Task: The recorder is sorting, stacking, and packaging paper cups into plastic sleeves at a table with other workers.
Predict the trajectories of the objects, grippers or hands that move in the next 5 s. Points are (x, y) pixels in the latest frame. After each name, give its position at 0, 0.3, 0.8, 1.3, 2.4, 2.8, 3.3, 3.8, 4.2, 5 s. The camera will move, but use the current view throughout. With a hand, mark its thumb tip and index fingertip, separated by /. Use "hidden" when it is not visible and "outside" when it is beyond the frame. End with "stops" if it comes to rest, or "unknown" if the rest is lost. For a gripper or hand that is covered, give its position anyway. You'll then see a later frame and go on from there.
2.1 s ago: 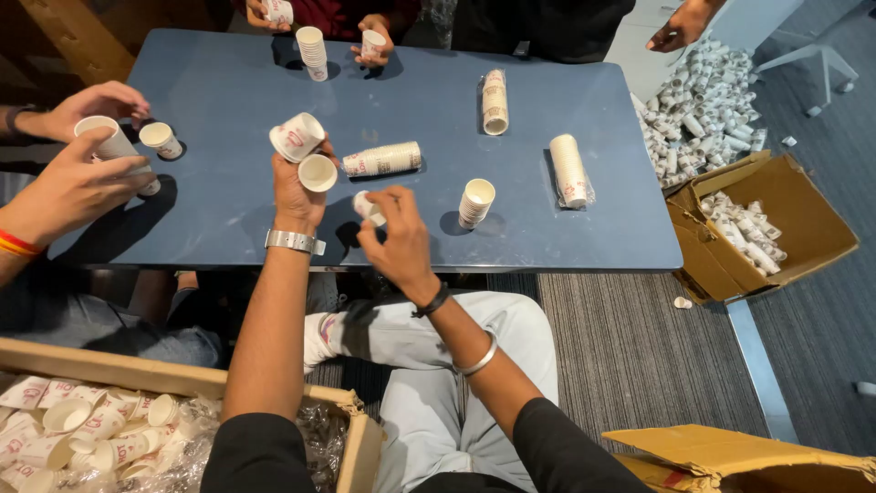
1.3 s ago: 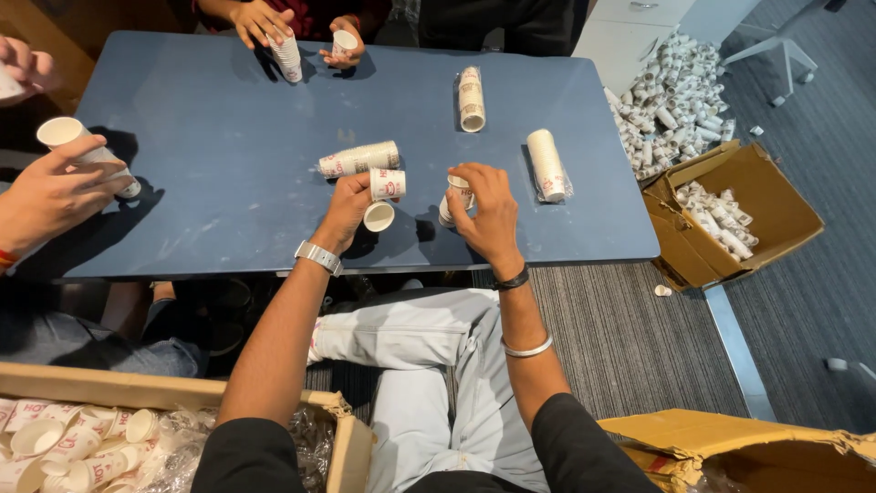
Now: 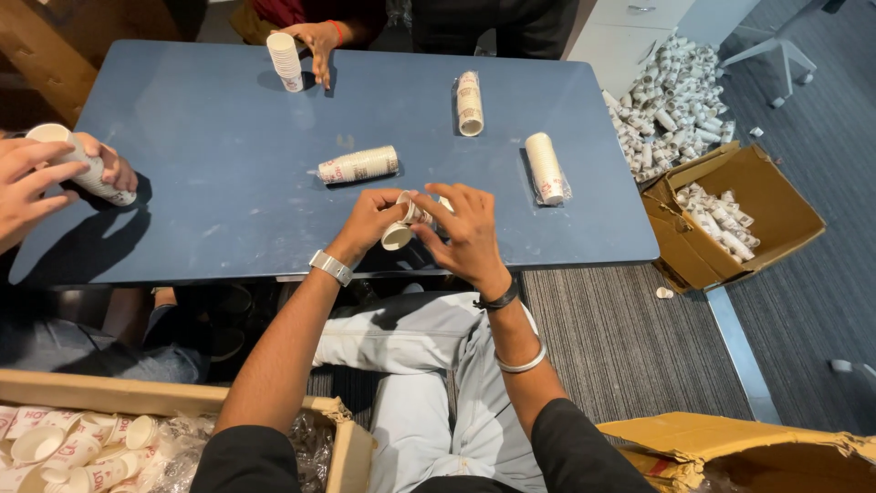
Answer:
handful of printed paper cups: (405, 222) (403, 222) (380, 194) (389, 201) (388, 220) (384, 216) (410, 211) (396, 203) (399, 206) (453, 178)
white paper cup: hidden hidden hidden hidden hidden hidden hidden (462, 170) (456, 190) hidden
left hand: (410, 200)/(420, 208) (412, 193)/(427, 198) (377, 166)/(396, 165) (391, 175)/(407, 175) (392, 170)/(408, 167) (380, 166)/(401, 168) (407, 181)/(427, 192) (388, 168)/(409, 190) (392, 173)/(412, 195) (388, 174)/(418, 174)
right hand: (419, 222)/(418, 194) (414, 224)/(412, 187) (458, 191)/(470, 177) (438, 227)/(449, 182) (476, 193)/(476, 187) (474, 208)/(455, 185) (424, 230)/(415, 219) (476, 185)/(473, 174) (479, 201)/(466, 192) (470, 198)/(462, 186)

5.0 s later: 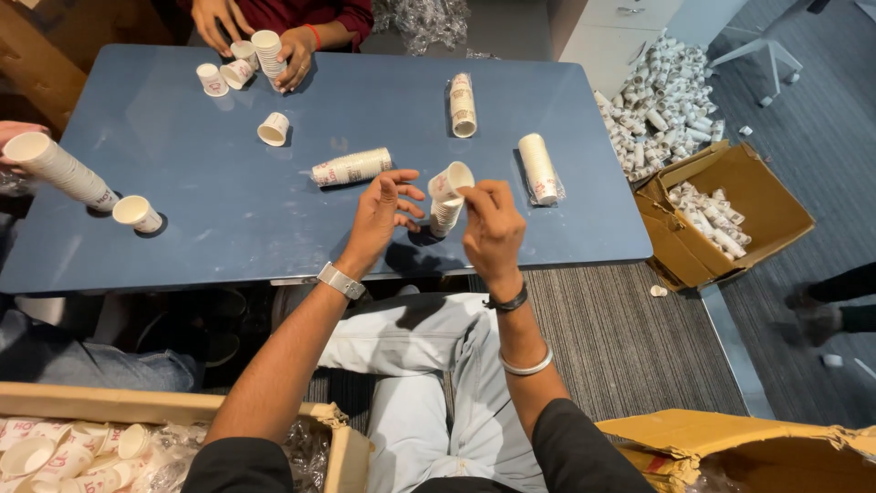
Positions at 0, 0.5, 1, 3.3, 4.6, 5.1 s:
short stack of paper cups: hidden hidden hidden outside (422, 272) (402, 278)
left hand: (385, 179)/(415, 178) (369, 168)/(399, 173) (370, 162)/(398, 164) outside (436, 282)/(413, 249) (432, 281)/(409, 249)
right hand: (467, 202)/(459, 190) (473, 195)/(467, 187) (438, 222)/(449, 174) unknown

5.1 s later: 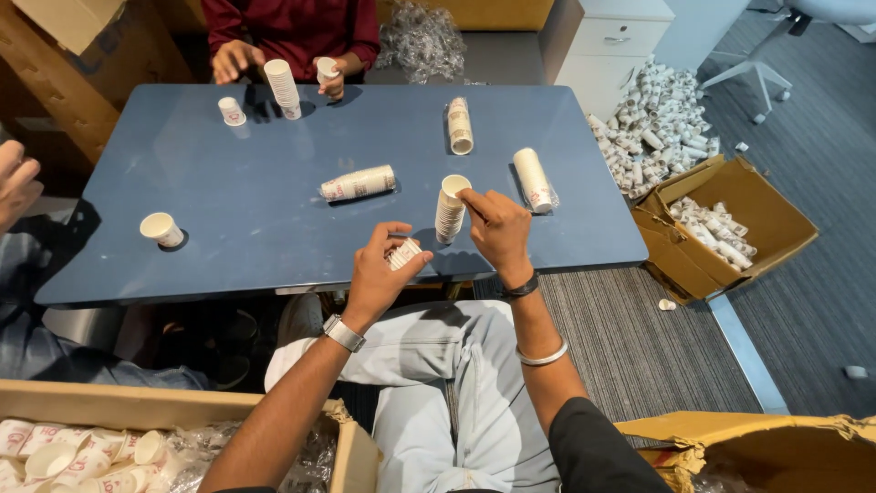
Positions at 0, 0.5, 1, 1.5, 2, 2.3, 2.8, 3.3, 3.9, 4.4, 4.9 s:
short stack of paper cups: (402, 255) (402, 263) (398, 264) (399, 263) (403, 261) (400, 272) (398, 273) (398, 271) (383, 233) (369, 219) (352, 220)
white paper cup: hidden hidden hidden hidden hidden (461, 177) (448, 199) hidden hidden hidden hidden
white paper cup: hidden hidden hidden hidden hidden hidden hidden hidden (458, 179) (449, 195) hidden
left hand: (429, 255)/(408, 229) (411, 242)/(401, 227) (404, 239)/(396, 224) (405, 241)/(395, 221) (407, 241)/(398, 220) (408, 242)/(400, 223) (405, 242)/(398, 225) (408, 248)/(401, 221) (406, 231)/(381, 193) (395, 215)/(368, 189) (438, 234)/(434, 209)
right hand: (468, 198)/(463, 191) (438, 236)/(430, 220) (463, 201)/(461, 194) (466, 209)/(458, 201) (424, 258)/(419, 250) (473, 193)/(471, 185) (464, 211)/(452, 204) (414, 269)/(411, 265) (462, 193)/(460, 184) (463, 190)/(460, 178) (464, 204)/(454, 201)

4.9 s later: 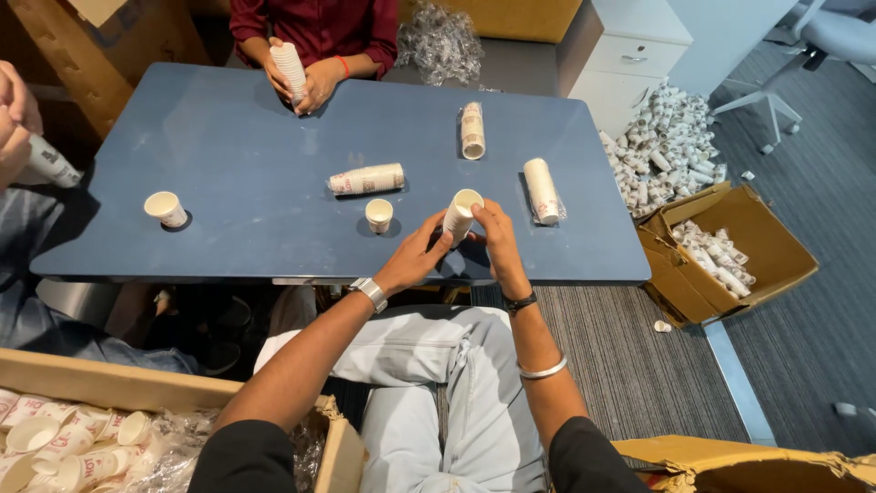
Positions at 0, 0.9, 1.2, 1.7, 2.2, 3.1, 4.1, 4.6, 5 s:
tall stack of paper cups: (460, 216) (473, 263) (471, 269) (439, 235) (436, 254) (454, 277) (478, 275) (479, 277) (487, 281)
clear plastic sleeve: hidden hidden hidden hidden hidden (50, 362) (429, 225) (429, 207) (434, 220)
left hand: (450, 233)/(448, 208) (434, 285)/(438, 238) (155, 355)/(145, 317) outside outside (20, 369)/(7, 367) (443, 242)/(443, 234) stops
right hand: (478, 205)/(468, 202) (502, 255)/(473, 241) (509, 265)/(480, 250) (430, 238)/(435, 221) (436, 254)/(444, 230) (500, 283)/(467, 261) (504, 307)/(483, 266) (505, 306)/(484, 268) (522, 310)/(494, 272)

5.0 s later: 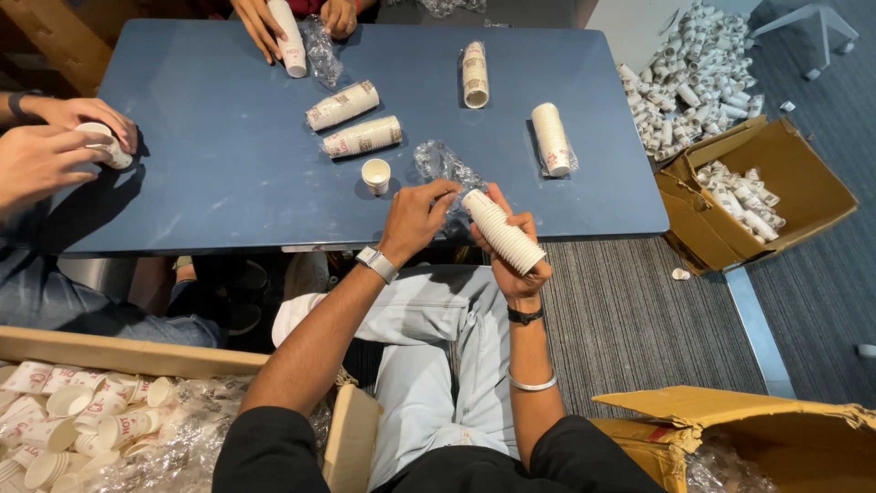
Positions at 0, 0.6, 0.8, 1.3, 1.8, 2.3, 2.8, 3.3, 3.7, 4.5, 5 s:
tall stack of paper cups: (504, 231) (499, 229) (497, 227) (486, 225) (489, 215) (471, 211) (465, 203) (468, 203) (460, 216) (450, 189) (442, 187)
clear plastic sleeve: (446, 168) (436, 156) (444, 156) (447, 160) (453, 171) (456, 188) (461, 194) (468, 203) (468, 220) (450, 189) (442, 187)
left hand: (453, 193)/(457, 186) (460, 202)/(462, 190) (457, 204)/(464, 188) (460, 213)/(474, 188) (473, 227)/(481, 198) (472, 237)/(472, 230) (482, 253)/(488, 242) (491, 249)/(498, 237) (449, 231)/(453, 196) (450, 213)/(446, 179) (446, 211)/(435, 182)
right hand: (541, 261)/(511, 222) (516, 237)/(504, 208) (517, 246)/(504, 201) (493, 240)/(494, 204) (502, 238)/(498, 193) (488, 231)/(497, 217) (486, 233)/(493, 220) (494, 228)/(496, 222) (484, 224)/(485, 207) (442, 195)/(457, 184) (432, 201)/(454, 180)

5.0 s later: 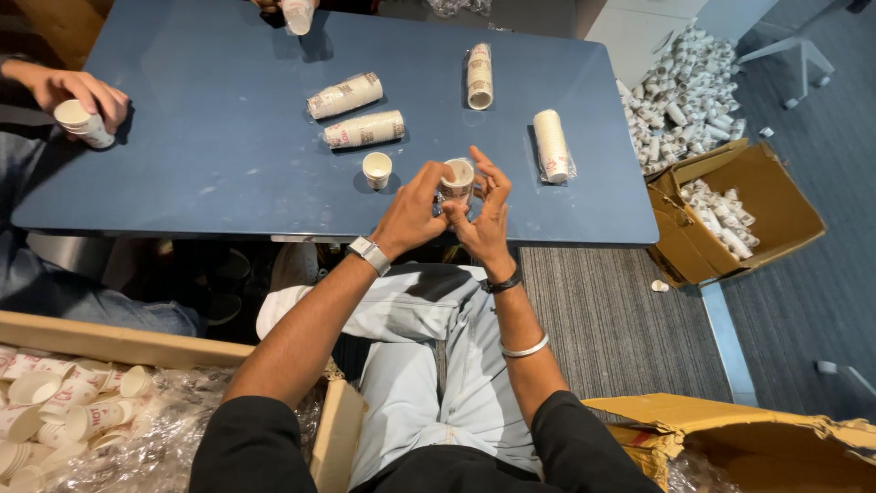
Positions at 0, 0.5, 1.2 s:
tall stack of paper cups: (456, 182) (580, 144) (573, 139)
clear plastic sleeve: (456, 182) (580, 144) (573, 139)
left hand: (457, 207)/(449, 177) (467, 185)/(447, 151) (463, 193)/(455, 194)
right hand: (447, 196)/(469, 177) (574, 149)/(596, 136) (578, 128)/(595, 131)

